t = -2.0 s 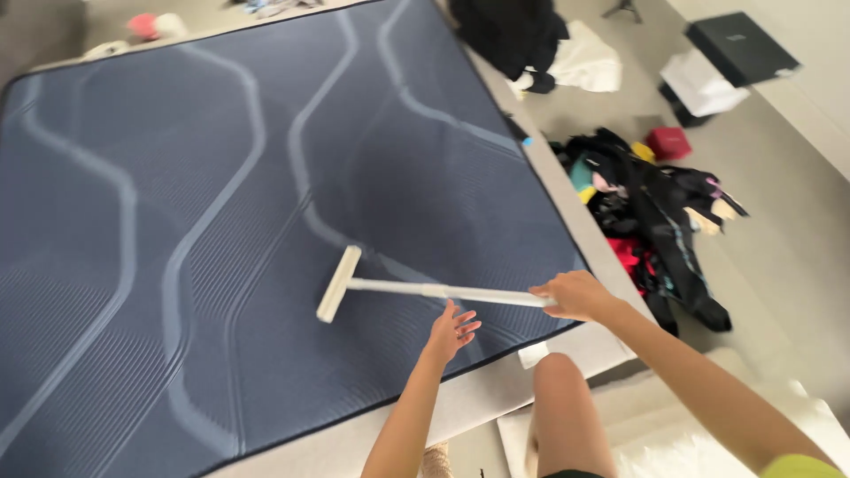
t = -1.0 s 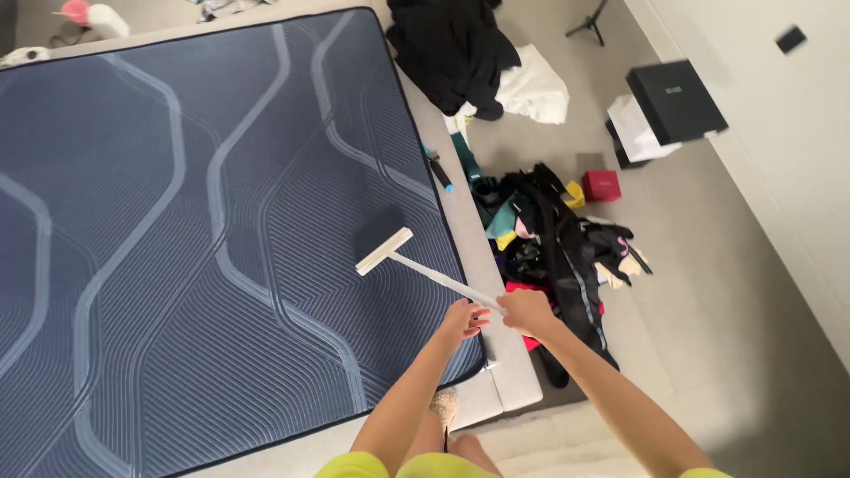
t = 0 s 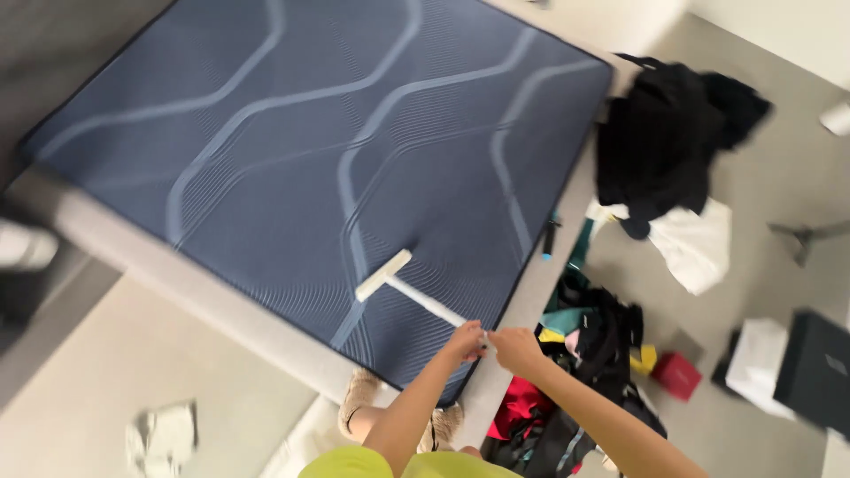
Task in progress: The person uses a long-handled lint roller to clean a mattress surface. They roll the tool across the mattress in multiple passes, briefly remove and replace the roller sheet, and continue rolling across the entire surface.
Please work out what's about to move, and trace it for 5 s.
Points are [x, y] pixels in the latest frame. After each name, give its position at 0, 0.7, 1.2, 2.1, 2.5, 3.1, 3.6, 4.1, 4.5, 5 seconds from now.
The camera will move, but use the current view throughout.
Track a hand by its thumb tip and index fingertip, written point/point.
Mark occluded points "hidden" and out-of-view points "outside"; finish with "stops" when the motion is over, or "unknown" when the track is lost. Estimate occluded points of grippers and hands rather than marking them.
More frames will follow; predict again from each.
white long-handled lint roller: [432, 305] [337, 328] [252, 375] [188, 361] [152, 346] [122, 329] [133, 341] [82, 295] [40, 263] [45, 250]
left hand: [484, 336]/[479, 323] [338, 347]/[346, 344] [319, 360]/[305, 370] [235, 353]/[236, 356] [198, 354]/[200, 356] [172, 337]/[176, 340] [178, 345]/[180, 346] [132, 312]/[140, 313] [89, 295]/[112, 295] [117, 266]/[123, 271]
right hand: [499, 353]/[489, 341] [435, 355]/[423, 336] [307, 400]/[312, 398] [198, 397]/[210, 385] [162, 395]/[179, 382] [142, 376]/[157, 364] [173, 377]/[181, 371] [108, 322]/[121, 315] [66, 292]/[87, 286] [45, 272]/[66, 266]

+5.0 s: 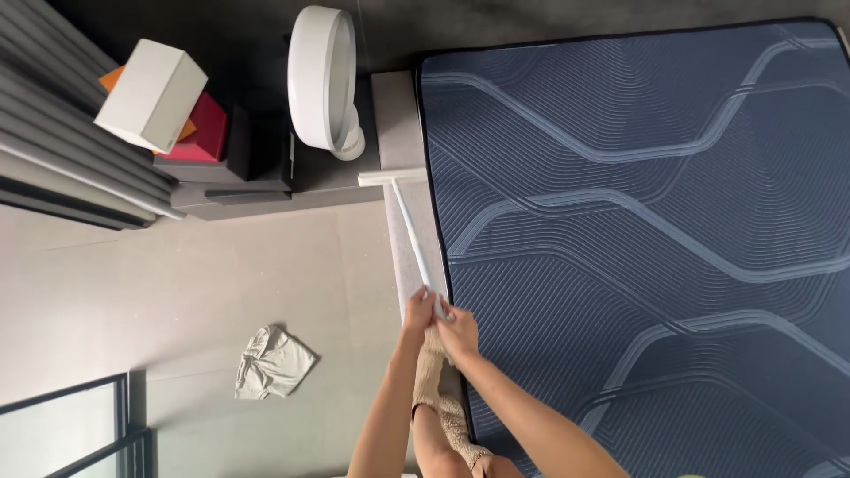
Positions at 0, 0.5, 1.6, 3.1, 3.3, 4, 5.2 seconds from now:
white long-handled lint roller: [416, 244] [417, 198] [424, 210] outside outside outside outside
left hand: [437, 295]/[428, 289] [444, 260]/[432, 256] [447, 268]/[447, 267] outside outside outside outside
right hand: [430, 318]/[437, 308] [437, 271]/[446, 263] [449, 283]/[451, 273] outside outside outside outside

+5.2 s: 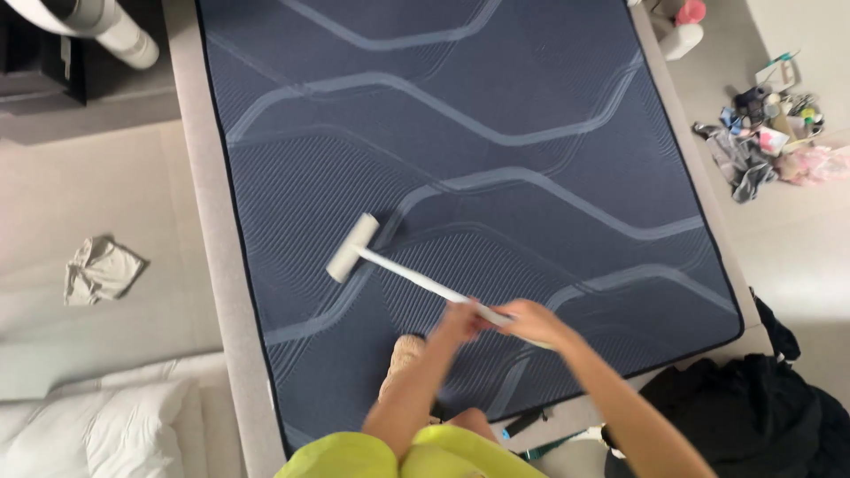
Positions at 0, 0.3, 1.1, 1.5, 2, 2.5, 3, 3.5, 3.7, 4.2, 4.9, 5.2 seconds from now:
white long-handled lint roller: [422, 280] [496, 296] [545, 231] [676, 227] [600, 145] [703, 131] [670, 68] [732, 65] [719, 50] [638, 20] [629, 8] outside
left hand: [474, 299]/[472, 303] [557, 314]/[553, 324] [573, 237]/[548, 243] [731, 242]/[695, 247] [624, 163]/[604, 171] [747, 137]/[716, 150] [696, 83]/[676, 93] [775, 75]/[751, 81] [756, 62]/[728, 75] [676, 44]/[649, 54] [653, 19]/[629, 35] [716, 3]/[681, 17]
right hand: [493, 331]/[489, 312] [599, 346]/[588, 328] [652, 260]/[634, 245] [821, 261]/[797, 246] [709, 160]/[692, 152] [840, 118]/[818, 115] [784, 54]/[762, 54] outside/[839, 52] [843, 36]/[823, 38] [733, 29]/[717, 28] outside outside

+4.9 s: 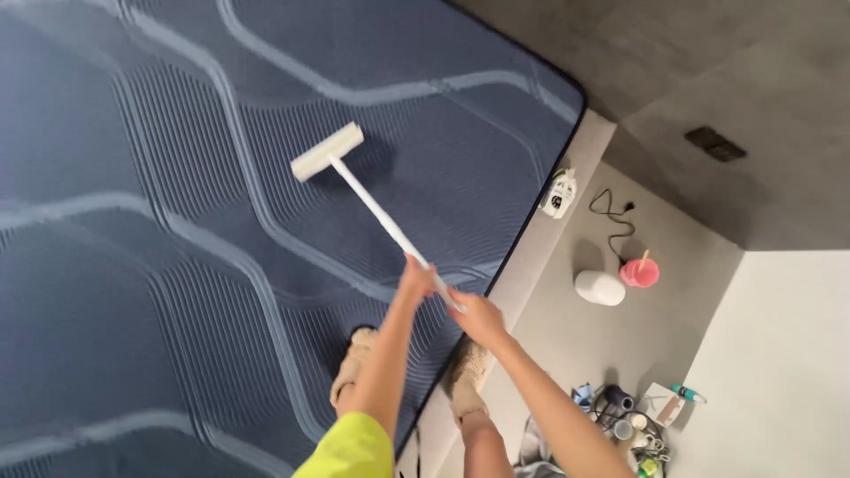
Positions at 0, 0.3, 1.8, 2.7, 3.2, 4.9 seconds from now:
white long-handled lint roller: [390, 226] [446, 251] [577, 318] [544, 288] [511, 254] [586, 329]
left hand: [432, 259]/[410, 251] [507, 304]/[471, 284] [649, 362]/[606, 344] [598, 337]/[555, 324] [555, 299]/[521, 287] [666, 380]/[655, 385]
right hand: [454, 309]/[451, 287] [538, 347]/[530, 323] [713, 422]/[694, 397] [648, 395]/[636, 370] [586, 349]/[580, 327] [726, 445]/[710, 412]

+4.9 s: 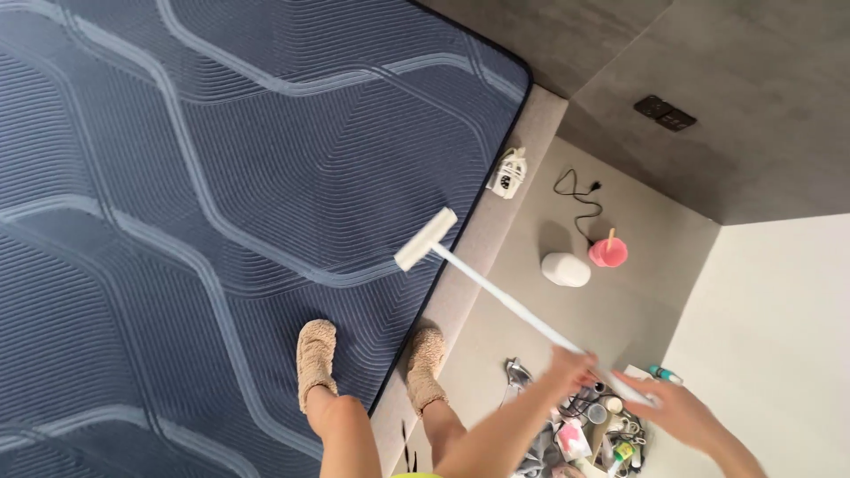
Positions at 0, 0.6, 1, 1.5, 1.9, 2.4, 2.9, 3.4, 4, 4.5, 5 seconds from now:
white long-handled lint roller: [506, 300] [492, 196] [449, 137] [523, 203] [489, 92] [533, 149] [514, 100] [514, 93] [484, 116] [410, 33] [482, 102]
left hand: [592, 351]/[585, 357] [539, 241]/[526, 241] [468, 194]/[456, 190] [553, 256]/[544, 252] [512, 149]/[497, 149] [583, 208]/[563, 208] [559, 166]/[540, 154] [571, 143]/[572, 147] [555, 160]/[553, 160] [468, 69]/[462, 67] [559, 148]/[561, 132]
right hand: [624, 406]/[614, 375] [547, 272]/[551, 261] [471, 207]/[477, 193] [578, 293]/[580, 275] [511, 160]/[520, 154] [598, 209]/[602, 208] [576, 166]/[574, 159] [593, 158]/[586, 149] [580, 184]/[569, 169] [479, 75]/[467, 68] [598, 137]/[567, 117]

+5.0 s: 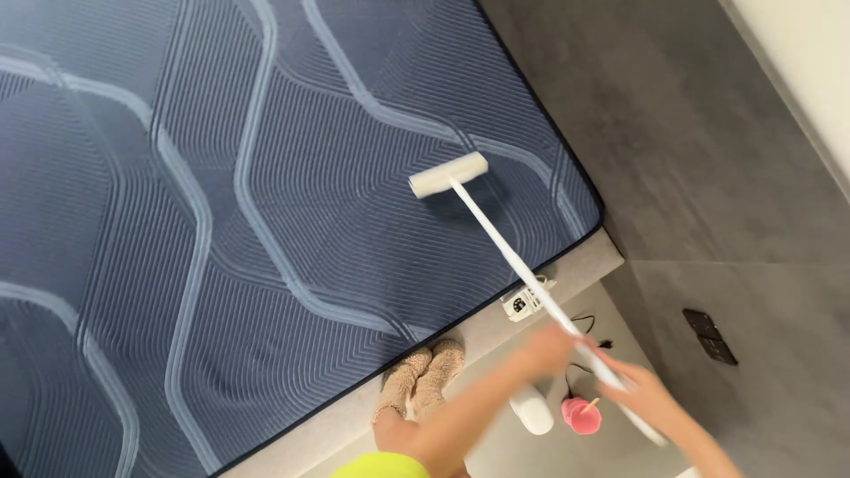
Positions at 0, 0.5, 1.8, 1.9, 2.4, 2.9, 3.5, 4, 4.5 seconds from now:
white long-handled lint roller: [518, 264] [488, 269] [217, 241] [243, 267] [323, 296] [273, 200] [366, 297] [193, 216] [368, 364]
left hand: [564, 359]/[576, 341] [547, 321]/[555, 322] [276, 292]/[279, 279] [310, 323]/[309, 313] [382, 361]/[381, 354] [303, 268]/[312, 240] [413, 355]/[430, 340] [248, 343]/[253, 320] [335, 357]/[353, 326]
right hand: [605, 387]/[588, 341] [570, 379]/[552, 340] [249, 340]/[254, 305] [278, 376]/[282, 337] [362, 428]/[369, 386] [340, 290]/[333, 256] [485, 394]/[463, 351] [251, 302]/[255, 270] [520, 460]/[493, 423]

